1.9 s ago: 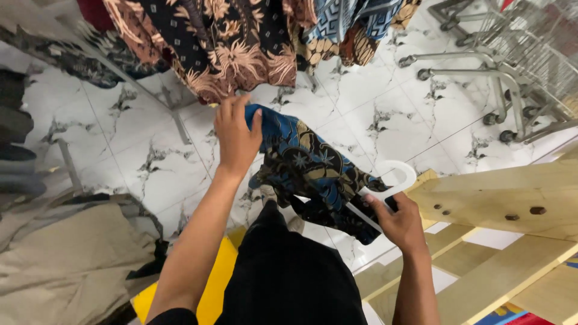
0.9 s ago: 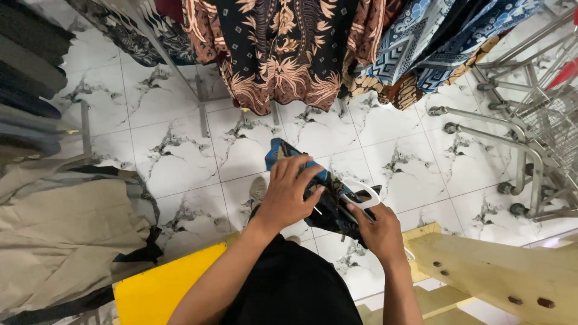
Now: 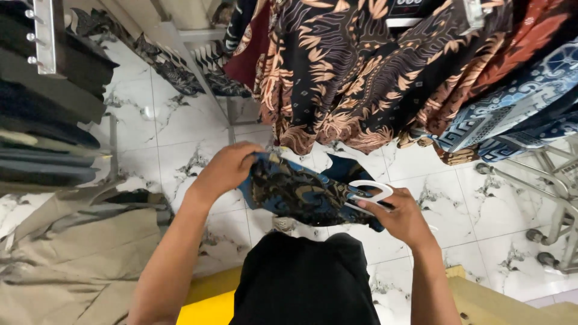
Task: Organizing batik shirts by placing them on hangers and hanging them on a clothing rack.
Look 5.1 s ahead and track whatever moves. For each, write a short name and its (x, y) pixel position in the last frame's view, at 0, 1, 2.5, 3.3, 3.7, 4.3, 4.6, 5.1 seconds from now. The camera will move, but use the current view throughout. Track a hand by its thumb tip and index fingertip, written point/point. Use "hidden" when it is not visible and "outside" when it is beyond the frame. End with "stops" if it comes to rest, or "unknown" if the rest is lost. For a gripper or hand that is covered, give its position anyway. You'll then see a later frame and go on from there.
black, blue and gold batik shirt: (303, 191) (311, 179) (317, 179) (323, 172) (340, 170) (371, 162) (391, 155) (439, 111)
white plastic hanger: (359, 200) (328, 177) (326, 169) (344, 158) (356, 153) (390, 140) (405, 134) (452, 76)
left hand: (253, 159)/(268, 154) (313, 182)/(309, 171) (308, 173)/(294, 160) (324, 166)/(309, 159) (332, 157)/(320, 142) (367, 140)/(349, 131) (383, 132)/(363, 126) (426, 76)/(416, 51)
right hand: (360, 208)/(362, 203) (327, 183)/(339, 176) (379, 167)/(374, 164) (331, 184)/(338, 172) (395, 173)/(397, 158) (413, 163)/(418, 157) (448, 155)/(449, 150) (484, 92)/(495, 80)

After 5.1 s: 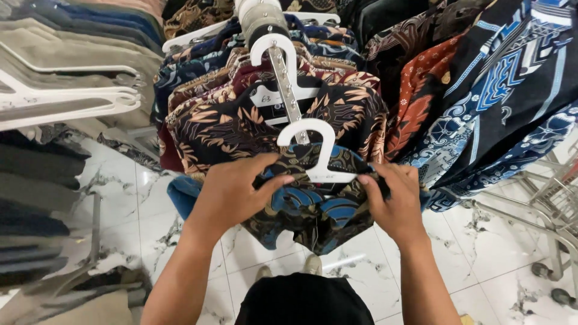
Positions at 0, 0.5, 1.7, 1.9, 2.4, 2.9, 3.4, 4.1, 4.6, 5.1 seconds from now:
black, blue and gold batik shirt: (307, 209) (305, 192) (300, 193) (303, 193) (296, 200) (293, 205) (298, 193) (302, 188) (293, 194) (286, 188)
white plastic hanger: (320, 173) (313, 170) (300, 167) (294, 166) stops
left hand: (288, 181)/(279, 158) (282, 176)/(275, 162) (262, 182)/(263, 172) (247, 185)/(239, 170) (189, 201)/(188, 212) (167, 224)/(173, 223) (224, 191)/(207, 174) (250, 184)/(229, 171) (219, 209)/(219, 216) (271, 241)/(271, 236)
right hand: (361, 179)/(367, 168) (355, 168)/(354, 164) (333, 166)/(329, 160) (355, 162)/(354, 155) (391, 175)/(394, 185) (403, 193)/(400, 196) (403, 171)/(410, 149) (362, 163)/(374, 144) (398, 198)/(395, 190) (315, 206)/(330, 190)

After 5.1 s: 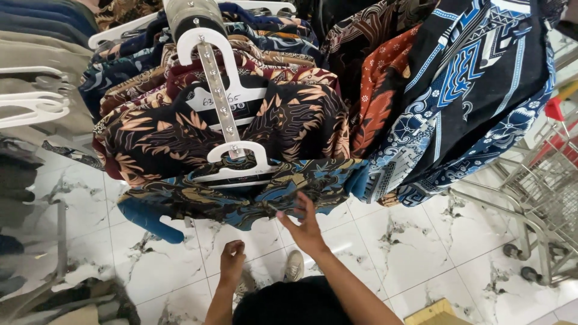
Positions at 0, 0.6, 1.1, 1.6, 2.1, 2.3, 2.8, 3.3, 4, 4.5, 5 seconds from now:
black, blue and gold batik shirt: (248, 197) (248, 197) (254, 195) (242, 222) (261, 232) (262, 228) (262, 222) (256, 230) (252, 223) (259, 258) (255, 323)
left hand: (243, 246)/(242, 241) (261, 270)/(263, 266) (252, 283)/(254, 276) (259, 288)/(242, 261) (282, 322)/(281, 301) outside/(281, 312) outside outside outside outside outside
right hand: (280, 212)/(298, 192) (264, 202)/(280, 191) (273, 193)/(280, 195) (321, 249)/(320, 244) (261, 311)/(287, 272) (282, 315)/(285, 294) (340, 289)/(330, 279) (307, 291)/(313, 272) outside outside outside

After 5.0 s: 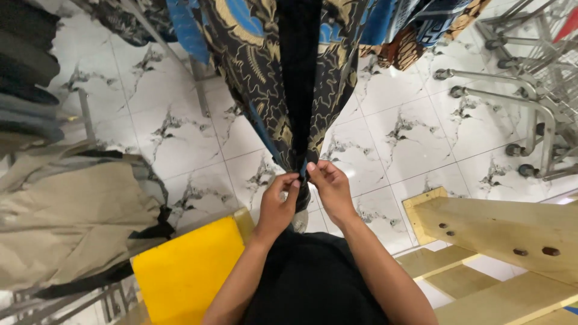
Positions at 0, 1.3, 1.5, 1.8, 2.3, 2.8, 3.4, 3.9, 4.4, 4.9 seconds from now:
black, blue and gold batik shirt: (284, 63) (265, 51) (261, 45) (259, 32) (258, 16) (257, 12) (256, 9) (252, 28) (259, 17) (260, 10)
left hand: (297, 178)/(298, 173) (268, 156)/(269, 155) (265, 156)/(267, 155) (262, 157)/(266, 155) (262, 155)/(273, 148) (258, 141)/(268, 140) (259, 136)/(267, 130) (257, 125)/(265, 118) (260, 127)/(268, 122) (265, 132)/(272, 124)
right hand: (310, 164)/(308, 169) (279, 163)/(279, 163) (278, 165)/(278, 163) (279, 169)/(273, 161) (273, 160)/(273, 151) (265, 150)/(266, 139) (265, 142)/(266, 132) (267, 133)/(269, 125) (268, 132)/(269, 126) (273, 134)/(272, 126)

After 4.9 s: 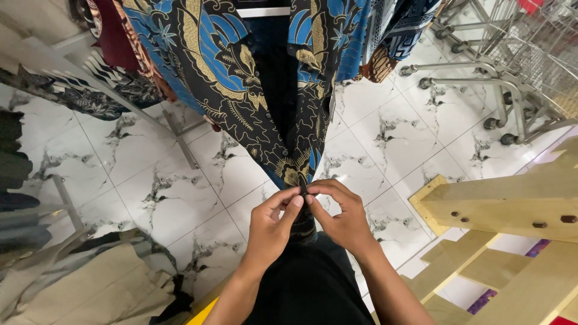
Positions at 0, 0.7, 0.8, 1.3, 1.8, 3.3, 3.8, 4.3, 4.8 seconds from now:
black, blue and gold batik shirt: (266, 81) (265, 85) (264, 86) (267, 107) (270, 113) (268, 121) (272, 118) (292, 90) (296, 73)
left hand: (302, 199)/(303, 186) (298, 202)/(301, 194) (300, 201)/(301, 195) (300, 200)/(301, 192) (303, 204)/(303, 193) (293, 200)/(296, 193) (301, 201)/(302, 196) (332, 160)/(333, 167) (322, 134)/(316, 134)
right hand: (308, 197)/(306, 190) (305, 202)/(305, 196) (306, 202)/(306, 196) (306, 200)/(307, 195) (305, 209)/(305, 200) (306, 203)/(302, 201) (308, 190)/(306, 189) (342, 152)/(344, 153) (363, 156)/(363, 157)

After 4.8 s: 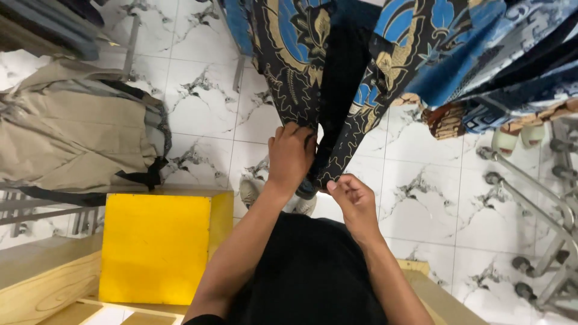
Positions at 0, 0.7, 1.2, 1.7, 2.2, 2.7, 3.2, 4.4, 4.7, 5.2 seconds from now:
black, blue and gold batik shirt: (334, 68) (346, 69) (351, 81) (333, 51) (315, 39) (309, 38) (306, 33) (306, 31) (310, 19) (329, 32)
left hand: (315, 139)/(312, 135) (349, 166)/(346, 160) (353, 178)/(354, 171) (338, 178)/(337, 165) (292, 159)/(300, 158) (276, 151)/(287, 151) (280, 147)/(290, 143) (275, 140)/(283, 140) (298, 87)/(303, 68) (307, 95)/(311, 98)
right hand: (332, 185)/(333, 187) (355, 171)/(355, 166) (358, 185)/(355, 178) (329, 178)/(336, 174) (294, 168)/(296, 164) (283, 160)/(282, 159) (282, 157)/(284, 155) (315, 126)/(313, 133) (310, 137)/(312, 149) (316, 134)/(320, 146)

